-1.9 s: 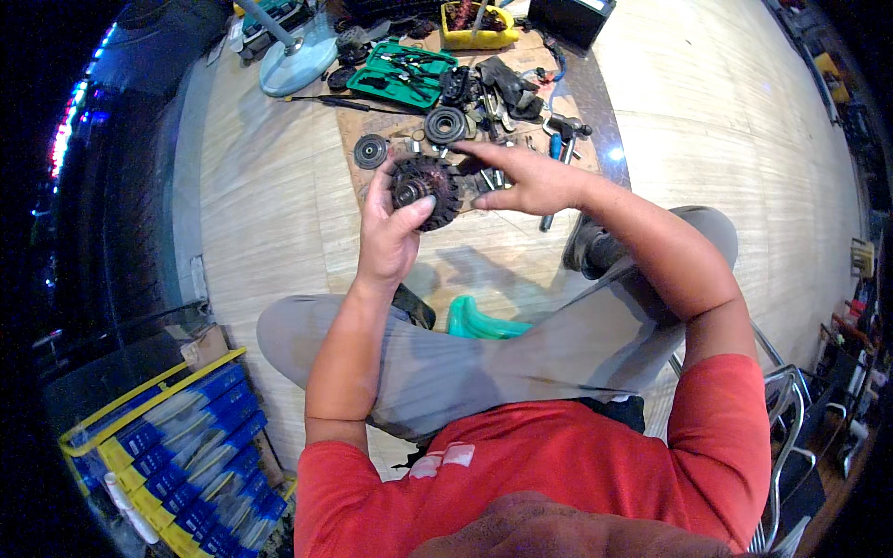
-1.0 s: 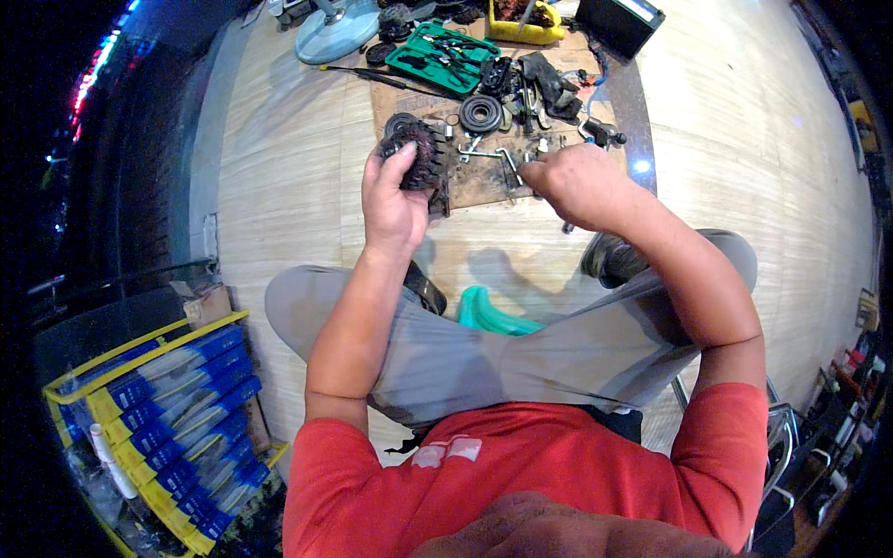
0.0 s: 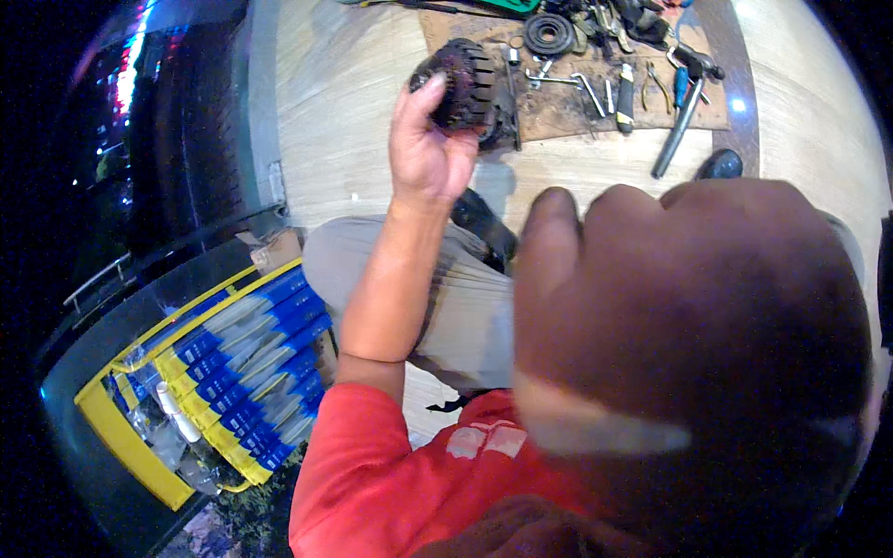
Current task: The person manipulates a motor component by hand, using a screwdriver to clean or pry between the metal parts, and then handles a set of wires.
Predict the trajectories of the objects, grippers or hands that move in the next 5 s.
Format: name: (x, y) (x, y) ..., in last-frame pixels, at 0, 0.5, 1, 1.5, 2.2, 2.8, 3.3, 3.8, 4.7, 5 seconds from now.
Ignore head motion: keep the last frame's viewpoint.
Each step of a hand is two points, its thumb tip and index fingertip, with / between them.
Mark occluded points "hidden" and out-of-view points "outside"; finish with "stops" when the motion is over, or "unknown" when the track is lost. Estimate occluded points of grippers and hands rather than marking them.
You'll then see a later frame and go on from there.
dark toothed motor rotor: (458, 85) (456, 96) (441, 90) (439, 92) (437, 93) (442, 93) (506, 106) (504, 127) (411, 85) (348, 88)
left hand: (437, 85)/(448, 68) (427, 92)/(441, 64) (419, 89)/(439, 59) (409, 88)/(435, 61) (401, 93)/(430, 64) (415, 100)/(429, 65) (502, 119)/(488, 65) (512, 147)/(496, 79) (365, 92)/(383, 73) (310, 101)/(332, 79)
right hand: (565, 347)/(504, 306) (635, 373)/(580, 348) (619, 359)/(565, 331) (616, 362)/(567, 333) (624, 381)/(581, 348) (646, 366)/(619, 308) (575, 147)/(548, 62) (575, 118)/(557, 100) (604, 93)/(615, 87) (753, 41)/(756, 38)

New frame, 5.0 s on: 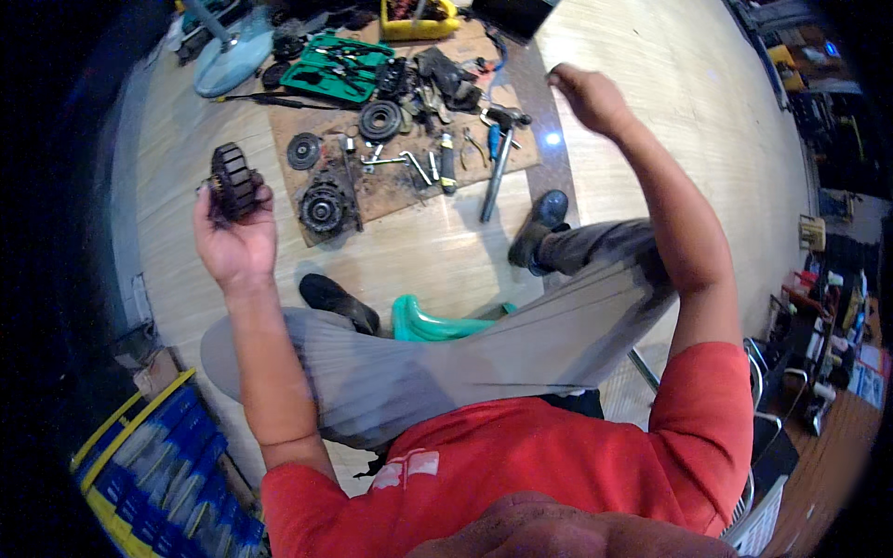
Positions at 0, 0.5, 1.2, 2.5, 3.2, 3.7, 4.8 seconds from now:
dark toothed motor rotor: (233, 181) (317, 166) (382, 197) (358, 183) (351, 189) (368, 194) (325, 175)
left hand: (202, 193)/(220, 172) (292, 167)/(305, 141) (388, 206)/(370, 161) (340, 187)/(339, 148) (316, 190)/(339, 155) (356, 199)/(357, 160) (319, 171)/(318, 152)
right hand: (550, 85)/(553, 81) (581, 109)/(581, 94) (418, 172)/(409, 164) (414, 200)/(399, 154) (426, 153)/(436, 149) (427, 187)/(415, 150) (451, 174)/(464, 170)

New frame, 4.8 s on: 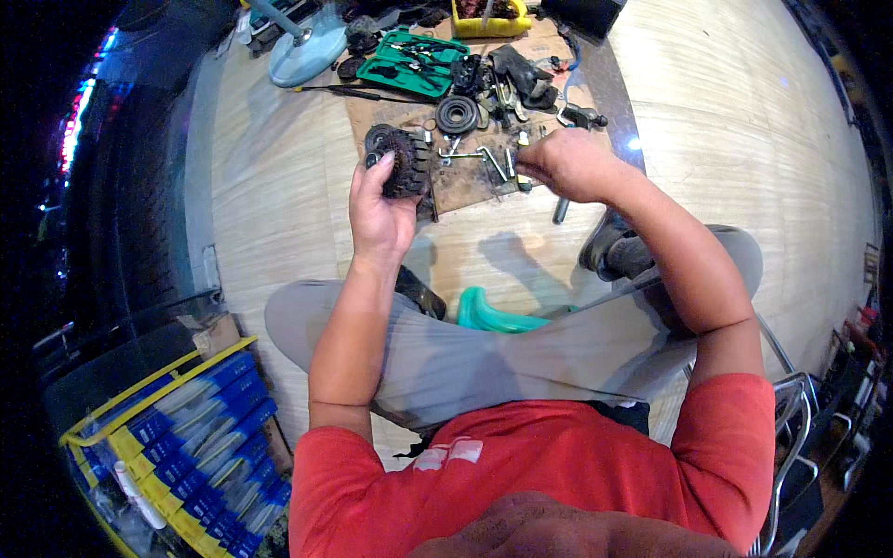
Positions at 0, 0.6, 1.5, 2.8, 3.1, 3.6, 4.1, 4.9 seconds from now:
dark toothed motor rotor: (399, 163) (432, 177) (452, 186) (321, 160) (351, 165) (445, 181) (392, 168) (457, 193)
left hand: (394, 159)/(393, 141) (431, 182)/(422, 142) (461, 194)/(445, 151) (285, 172)/(306, 151) (318, 170)/(336, 149) (439, 187)/(432, 144) (365, 176)/(381, 143) (457, 204)/(447, 155)
right hand: (523, 170)/(536, 167) (499, 202)/(479, 159) (493, 155)/(493, 151) (589, 104)/(594, 101) (692, 73)/(693, 66) (493, 183)/(477, 140) (514, 140)/(521, 132) (494, 191)/(472, 158)

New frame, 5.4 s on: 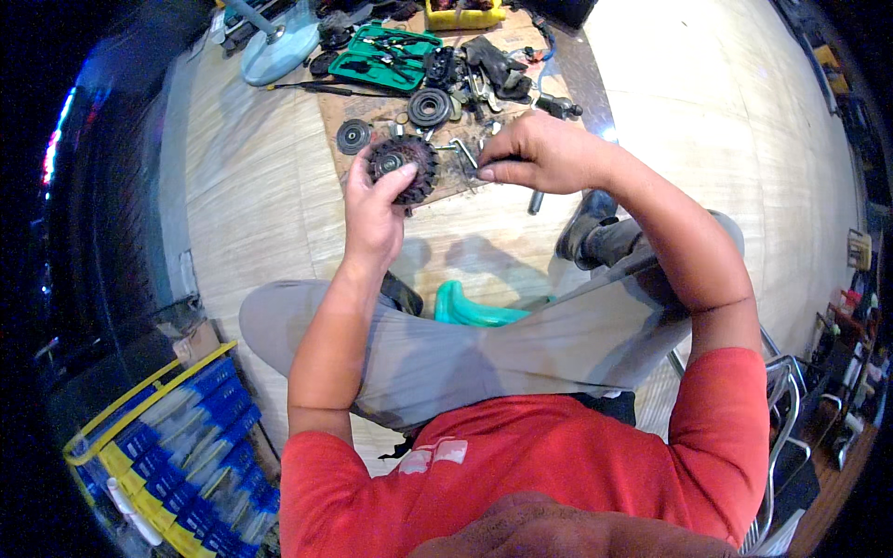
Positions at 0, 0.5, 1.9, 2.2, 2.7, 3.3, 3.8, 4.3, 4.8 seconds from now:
dark toothed motor rotor: (402, 169) (384, 158) (427, 178) (431, 177) (433, 201) (447, 196) (447, 205) (447, 206) (440, 204)
thin copper wire: hidden hidden (466, 156) (465, 170) (487, 164) (506, 159) hidden hidden hidden
left hand: (408, 167)/(393, 138) (364, 163)/(374, 127) (442, 189)/(421, 140) (444, 185)/(426, 146) (442, 195)/(423, 172) (457, 198)/(436, 182) (441, 201)/(436, 190) (431, 207)/(431, 192) (424, 206)/(424, 189)
right hand: (490, 177)/(491, 168) (522, 130)/(523, 125) (481, 166)/(476, 154) (481, 182)/(482, 172) (464, 174)/(471, 158) (522, 155)/(521, 144) (517, 209)/(526, 208) (527, 155)/(529, 150) (515, 153)/(522, 142)

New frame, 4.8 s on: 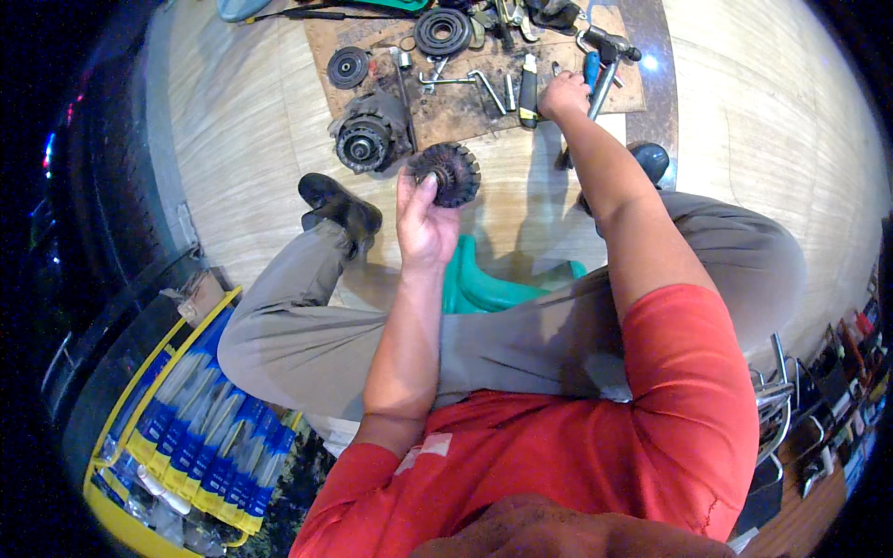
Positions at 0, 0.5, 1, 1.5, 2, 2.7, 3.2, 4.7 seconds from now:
dark toothed motor rotor: (446, 174) (420, 176) (410, 193) (425, 191) (431, 197) (435, 199) (438, 199) (454, 194)
yellow-handled pliers: (557, 73) (527, 112) (523, 238) (501, 233) (502, 234) (502, 231) (504, 230) (527, 130)
left hand: (425, 180)/(427, 152) (400, 183)/(395, 151) (432, 209)/(385, 153) (457, 213)/(396, 156) (466, 220)/(402, 160) (476, 219)/(409, 167) (476, 218)/(414, 167) (460, 178)/(451, 175)
right hand: (549, 93)/(559, 80) (541, 98)/(524, 97) (532, 254)/(526, 218) (514, 251)/(504, 205) (514, 254)/(513, 213) (521, 250)/(513, 214) (524, 244)/(513, 214) (541, 154)/(545, 149)

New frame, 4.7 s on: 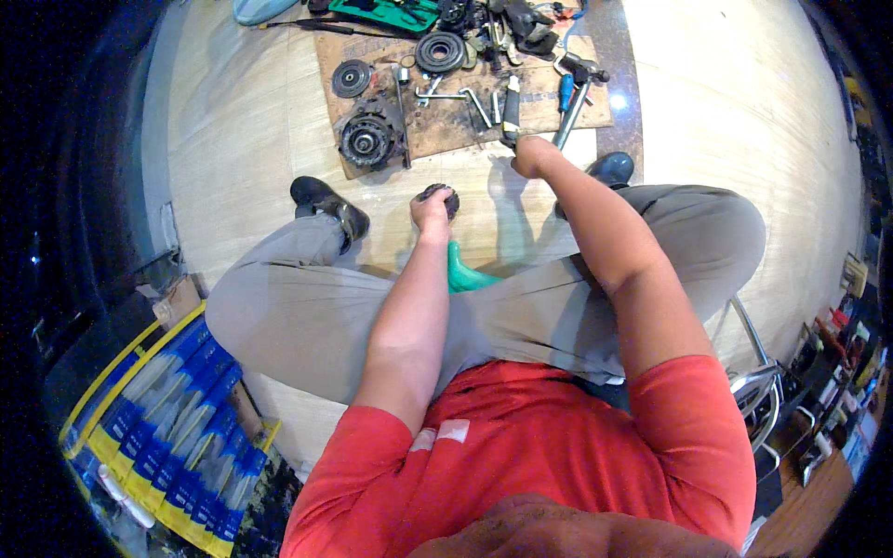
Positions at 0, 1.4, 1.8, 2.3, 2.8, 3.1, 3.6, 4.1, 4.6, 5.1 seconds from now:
dark toothed motor rotor: (441, 201) (455, 142) (450, 142) (441, 142) stops
yellow-handled pliers: (511, 141) (509, 108) stops
thin copper wire: hidden (534, 104) (531, 79) outside outside outside (321, 16) (341, 25) (368, 17) (400, 11)
left hand: (447, 187)/(438, 185) (461, 147)/(444, 133) (465, 107)/(441, 96) outside outside outside outside outside outside outside
right hand: (523, 164)/(526, 161) (531, 122)/(542, 123) (549, 99)/(559, 105) (439, 24)/(451, 31) (383, 16)/(395, 25) (362, 15)/(370, 17) (359, 37)/(378, 38) (376, 43)/(379, 39) (397, 38)/(398, 27) (432, 29)/(437, 12)

